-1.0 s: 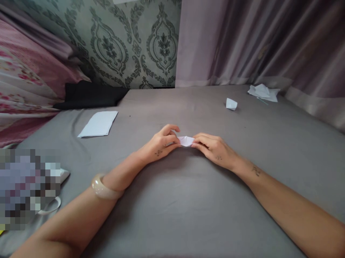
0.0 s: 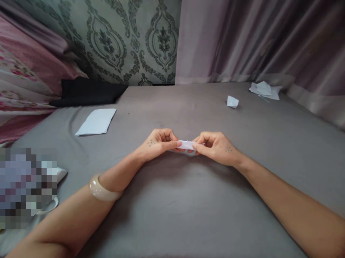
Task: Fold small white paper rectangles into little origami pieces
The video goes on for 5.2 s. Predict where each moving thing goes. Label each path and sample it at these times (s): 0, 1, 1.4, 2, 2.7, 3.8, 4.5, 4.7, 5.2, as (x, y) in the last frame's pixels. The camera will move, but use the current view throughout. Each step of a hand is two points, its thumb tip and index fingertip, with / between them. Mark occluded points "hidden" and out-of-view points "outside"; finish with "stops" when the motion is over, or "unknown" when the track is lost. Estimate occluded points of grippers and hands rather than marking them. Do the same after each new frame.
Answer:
white origami paper boat: (187, 145) (185, 146) (185, 147) (185, 145) (187, 145) (187, 136) (184, 143) stops
left hand: (183, 144)/(177, 145) (184, 145)/(176, 143) (184, 146)/(178, 140) (187, 148)/(179, 152) (188, 145)/(183, 153) (187, 134)/(186, 133) (184, 136)/(187, 137) (184, 140)/(189, 138) (186, 139)/(185, 147)
right hand: (192, 146)/(198, 150) (189, 147)/(190, 144) (189, 151)/(191, 146) (189, 147)/(190, 143) (187, 150)/(190, 152) (190, 141)/(184, 139) (187, 141)/(180, 143) (186, 140)/(184, 146) (185, 140)/(185, 150)

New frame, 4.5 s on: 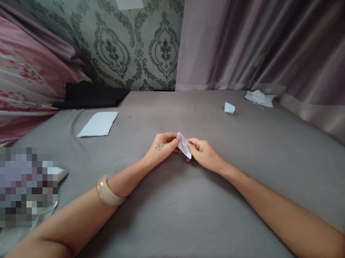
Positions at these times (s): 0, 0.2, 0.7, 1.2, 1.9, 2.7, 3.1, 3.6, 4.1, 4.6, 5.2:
left hand: (183, 139)/(186, 140) (183, 143)/(189, 141) (185, 141)/(185, 150) (186, 144)/(187, 150) (184, 141)/(186, 143) (185, 142)/(186, 146) (182, 146)/(182, 150) (180, 148)/(180, 145) stops
right hand: (186, 144)/(180, 146) (186, 143)/(183, 149) (184, 143)/(185, 153) (183, 141)/(186, 152) (184, 143)/(183, 149) (187, 143)/(184, 147) (186, 146)/(186, 150) (185, 150)/(187, 150) (184, 150)/(187, 149) (184, 159)/(182, 157) (185, 155)/(184, 159)

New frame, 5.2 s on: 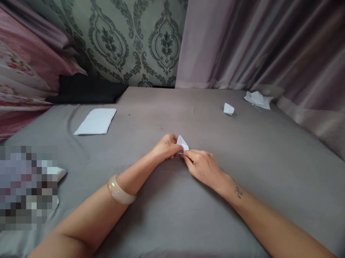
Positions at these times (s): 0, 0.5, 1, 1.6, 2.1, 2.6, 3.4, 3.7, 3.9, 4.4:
white origami paper boat: (183, 145) (182, 144) (189, 137) (223, 108) (222, 107) stops
left hand: (182, 149)/(181, 144) (182, 136)/(181, 139) (178, 127)/(177, 130) (179, 132)/(177, 133) (179, 132)/(177, 133) (179, 132)/(177, 133) (179, 136)/(180, 141) (145, 128)/(148, 129) (117, 119)/(121, 118) (108, 118)/(97, 118)
right hand: (185, 156)/(183, 160) (187, 157)/(183, 156) (194, 149)/(190, 148) (225, 116)/(221, 116) (224, 114)/(220, 113) (225, 114)/(225, 109) (189, 157)/(187, 144) (189, 153)/(186, 143) stops

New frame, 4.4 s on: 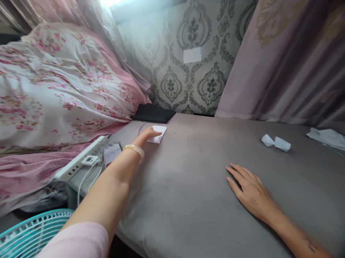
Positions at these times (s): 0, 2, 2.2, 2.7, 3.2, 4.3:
white rectangular paper sheet: (156, 134) hidden (159, 108) (220, 161) (220, 172) (223, 168)
right hand: (229, 179)/(226, 169) (230, 179)/(226, 169) (230, 179)/(227, 169) (245, 166)/(234, 167) (234, 179)/(234, 169) (245, 189)/(231, 176)

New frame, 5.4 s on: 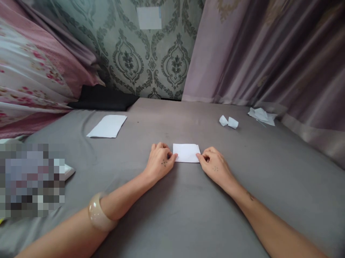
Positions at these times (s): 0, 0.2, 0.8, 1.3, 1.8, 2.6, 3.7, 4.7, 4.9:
left hand: (176, 154)/(173, 161) (176, 155)/(172, 161) (177, 156)/(181, 151) (178, 167)/(188, 165) (173, 168)/(181, 167) (175, 157)/(184, 149) (179, 161)/(185, 159) (179, 153)/(178, 161) (179, 154)/(177, 161)
right hand: (198, 154)/(202, 163) (198, 155)/(203, 163) (199, 156)/(199, 155) (187, 169)/(185, 153) (196, 148)/(195, 147) (199, 154)/(198, 149) (194, 163)/(186, 159) (192, 154)/(195, 163) (192, 153)/(196, 163)

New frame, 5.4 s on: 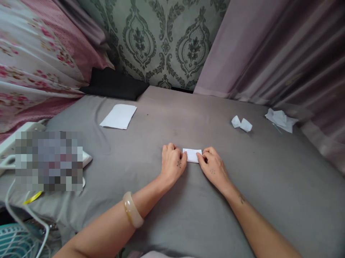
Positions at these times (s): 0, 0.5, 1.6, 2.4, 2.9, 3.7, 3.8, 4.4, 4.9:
left hand: (185, 152)/(183, 160) (185, 153)/(183, 160) (185, 152)/(188, 154) (175, 157)/(186, 157) (185, 158)/(185, 159) (187, 161)/(185, 156) (186, 160)/(185, 156) (185, 161)/(183, 155) (185, 154)/(184, 155)
right hand: (198, 154)/(202, 162) (198, 154)/(203, 163) (197, 157)/(191, 158) (186, 171)/(184, 159) (189, 174)/(189, 159) (194, 172)/(196, 160) (196, 173)/(196, 160) (200, 165)/(203, 151) (196, 155)/(193, 143)

